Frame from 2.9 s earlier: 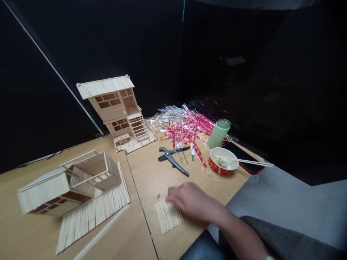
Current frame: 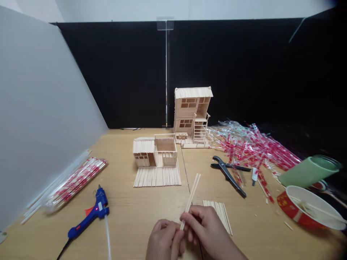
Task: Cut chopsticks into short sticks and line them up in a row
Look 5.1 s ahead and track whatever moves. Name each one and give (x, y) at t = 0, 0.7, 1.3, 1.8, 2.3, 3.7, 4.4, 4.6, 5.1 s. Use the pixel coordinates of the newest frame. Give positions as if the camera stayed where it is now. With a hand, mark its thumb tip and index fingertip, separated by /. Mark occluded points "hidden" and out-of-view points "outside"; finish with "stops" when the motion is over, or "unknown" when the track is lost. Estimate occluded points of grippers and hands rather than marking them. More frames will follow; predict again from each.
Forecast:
wooden chopstick: (189, 200) (180, 198) (182, 195) (183, 197) stops
wooden chopstick: (191, 201) (183, 200) (191, 195) (200, 203) (224, 215) (218, 205) (221, 208) stops
short wooden stick: hidden hidden hidden hidden (227, 241) (204, 225) (207, 230) (209, 228) (207, 230)
left hand: (180, 229)/(182, 247) (171, 209)/(168, 216) (188, 226)/(184, 228) (196, 239)/(190, 236) (213, 243)/(213, 245) (191, 234)/(195, 232) (198, 239)/(200, 242) (197, 239)/(199, 243) (197, 242)/(196, 240)
right hand: (180, 212)/(184, 230) (212, 224)/(217, 242) (233, 209)/(232, 209) (251, 221)/(242, 217) (226, 241)/(216, 232) (202, 225)/(202, 225) (204, 233)/(203, 229) (205, 233)/(204, 230) (206, 231)/(204, 232)

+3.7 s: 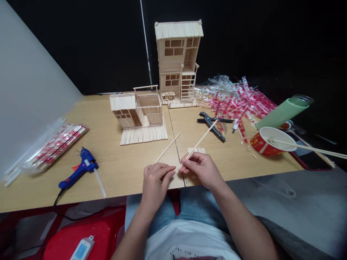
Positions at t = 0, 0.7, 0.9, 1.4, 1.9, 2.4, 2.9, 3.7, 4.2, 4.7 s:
black cutting pliers: (210, 124) (210, 124) (210, 124) (210, 124) (210, 124) (210, 124) (210, 123) (251, 96) (227, 123) (204, 146)
wooden chopstick: (197, 145) (199, 146) (200, 146) (198, 148) (194, 140) (183, 141) (184, 141) (184, 139) (190, 134) (184, 137)
short wooden stick: (184, 162) (186, 164) (188, 162) (185, 164) (185, 159) (178, 157) (178, 157) (178, 156) (184, 154) (179, 156)
left hand: (173, 171)/(177, 169) (178, 172)/(180, 174) (178, 172)/(179, 175) (177, 174)/(177, 173) (182, 168)/(183, 171) (176, 164)/(175, 169) (175, 165)/(175, 170) (176, 164)/(176, 170) (185, 162)/(182, 172) (180, 165)/(178, 174)
right hand: (181, 160)/(182, 163) (182, 164)/(183, 164) (182, 164)/(183, 164) (184, 161)/(183, 165) (183, 163)/(182, 164) (224, 123)/(227, 125) (208, 133)/(216, 113) (237, 106)/(236, 105) (224, 138)/(223, 141) (206, 158)/(207, 161)

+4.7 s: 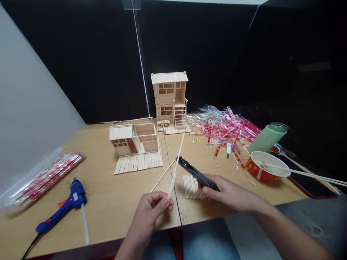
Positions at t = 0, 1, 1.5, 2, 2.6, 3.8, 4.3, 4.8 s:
black cutting pliers: (197, 175) (187, 194) (186, 237) (173, 177) (140, 172) (160, 148) (182, 158) (186, 158)
wooden chopstick: (177, 165) (174, 181) (161, 197) (149, 212) (149, 187) (153, 185) stops
short wooden stick: (172, 186) (167, 203) (157, 208) (147, 212) hidden (147, 184) (165, 182) (166, 187)
cut chopstick piece: hidden hidden (170, 195) (170, 195) hidden (159, 177) (168, 172) (171, 176)
left hand: (172, 198)/(172, 209) (168, 213)/(167, 227) unknown
right hand: (199, 189)/(202, 192) (190, 215)/(203, 211) outside/(201, 257) (187, 188)/(188, 187) (158, 169)/(156, 168) (157, 175)/(159, 167) (164, 181)/(172, 174) (166, 180)/(176, 172)

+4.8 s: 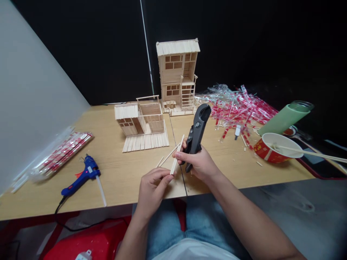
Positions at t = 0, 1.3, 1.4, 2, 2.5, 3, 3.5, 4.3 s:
black cutting pliers: (196, 134) (206, 149) (208, 149) (238, 136) (242, 133) (236, 139) (224, 136) (214, 159)
short wooden stick: (174, 162) (173, 153) (178, 148) (215, 131) (221, 128) (218, 135) (157, 165) (162, 161)
cut chopstick piece: (178, 154) (176, 147) (181, 144) (215, 130) (221, 127) (217, 135) (156, 160) (162, 160)
left hand: (173, 175)/(176, 176) (168, 165)/(169, 168) (171, 161)/(171, 163) (207, 137)/(200, 142) (214, 132)/(207, 137) (209, 138)/(204, 143) (150, 169)/(148, 174) (156, 163)/(156, 166)
right hand: (174, 155)/(184, 149) (203, 159)/(198, 165) (207, 159)/(202, 166) (237, 149)/(244, 164) (237, 146)/(250, 159) (233, 147)/(246, 161) (219, 149)/(231, 160) (203, 174)/(212, 185)

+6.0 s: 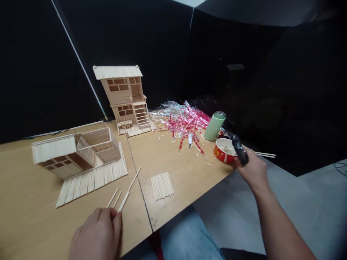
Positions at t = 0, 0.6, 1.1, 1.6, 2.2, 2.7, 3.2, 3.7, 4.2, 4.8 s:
black cutting pliers: (240, 150) hidden hidden (285, 191) (163, 180) (143, 192) (129, 207) (120, 220) (212, 146) (177, 170)
wooden chopstick: (131, 186) (131, 186) (131, 186) (131, 186) (143, 180) (132, 188) (119, 183) (93, 214) (194, 143) (165, 170)
short wooden stick: (123, 203) (124, 206) (124, 206) (126, 205) (136, 201) (131, 202) (145, 190) (162, 177) (180, 162) (155, 192)
left hand: (116, 213)/(115, 221) (117, 215)/(114, 221) (118, 215)/(114, 222) (118, 215)/(113, 227) (128, 215)/(131, 221) (131, 219)/(136, 217) (129, 223)/(133, 221) unknown

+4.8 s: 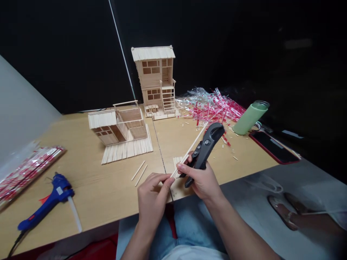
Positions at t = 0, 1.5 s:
black cutting pliers: (204, 150) (189, 164)
wooden chopstick: (190, 150) (182, 150)
short wooden stick: (179, 166) (167, 164)
left hand: (172, 178)/(173, 179) (158, 173)/(155, 175)
right hand: (178, 165)/(188, 161) (189, 184)/(195, 187)

